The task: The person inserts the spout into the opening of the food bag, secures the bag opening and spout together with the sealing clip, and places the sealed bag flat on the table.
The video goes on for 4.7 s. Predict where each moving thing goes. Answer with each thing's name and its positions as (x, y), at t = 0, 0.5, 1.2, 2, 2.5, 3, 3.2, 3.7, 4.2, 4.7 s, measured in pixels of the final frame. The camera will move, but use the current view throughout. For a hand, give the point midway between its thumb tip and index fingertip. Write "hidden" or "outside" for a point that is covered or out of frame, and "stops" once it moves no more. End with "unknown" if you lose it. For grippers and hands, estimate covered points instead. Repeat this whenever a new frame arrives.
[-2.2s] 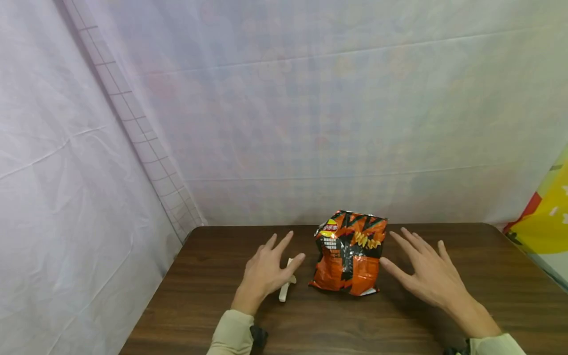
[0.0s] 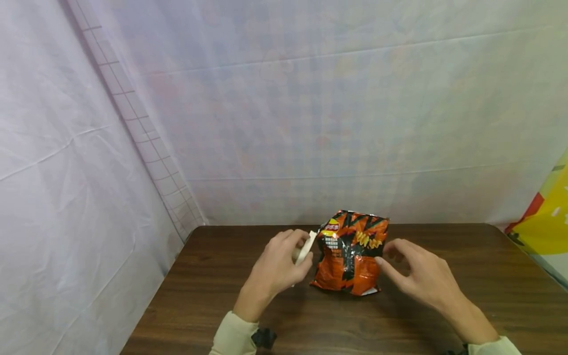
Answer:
white hinged sealing clip: (303, 253) (321, 259) (341, 277) stops
cream capped spout: hidden (312, 256) hidden hidden (338, 267) stops
left hand: (318, 245) (336, 251) (352, 280) (355, 279) (354, 269) (351, 270) stops
right hand: (385, 256) (381, 258) (371, 266) (367, 274) (368, 274) (367, 274) stops

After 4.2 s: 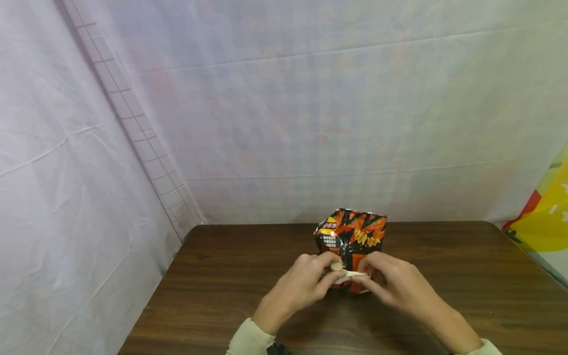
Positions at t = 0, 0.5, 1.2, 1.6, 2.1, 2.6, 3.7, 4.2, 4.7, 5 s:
white hinged sealing clip: (342, 277) (340, 276) (339, 286) (339, 293) (341, 299) (338, 310) (334, 319) stops
cream capped spout: (336, 266) (333, 265) (336, 270) (337, 278) (340, 286) (338, 283) (330, 272) (327, 265) (319, 256) (312, 245)
left hand: (350, 268) (346, 268) (349, 271) (349, 281) (354, 287) (351, 285) (342, 273) (339, 265) (331, 253) (325, 242)
right hand: (365, 274) (365, 277) (357, 297) (359, 307) (360, 311) (358, 320) (359, 330) (353, 311) (357, 279) (366, 265)

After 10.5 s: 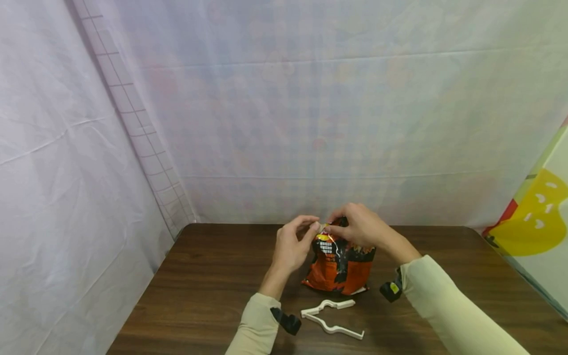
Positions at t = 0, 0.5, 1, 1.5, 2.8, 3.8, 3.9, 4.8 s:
white hinged sealing clip: (329, 317) (329, 317) (329, 317) (329, 317) (329, 317) (330, 317) (331, 318) (318, 309)
left hand: (327, 220) (325, 220) (314, 225) (305, 240) (315, 301) (318, 312) (318, 312) (305, 304)

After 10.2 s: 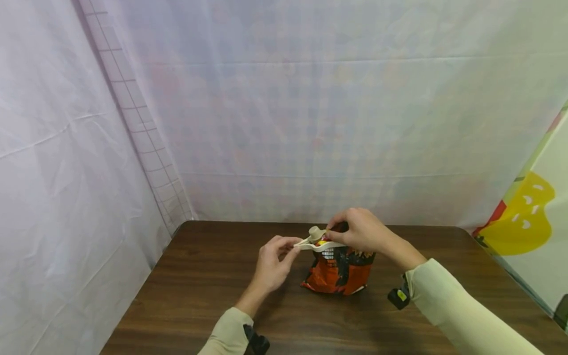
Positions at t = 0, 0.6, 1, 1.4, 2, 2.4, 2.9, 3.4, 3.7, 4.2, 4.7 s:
left hand: (309, 243) (309, 243) (309, 244) (311, 244) (324, 232) (324, 230) (325, 230) (328, 234) stops
right hand: (333, 234) (333, 230) (335, 226) (336, 229) (337, 230) (338, 230) (338, 227) (339, 228) (340, 223) (345, 223) (346, 222)

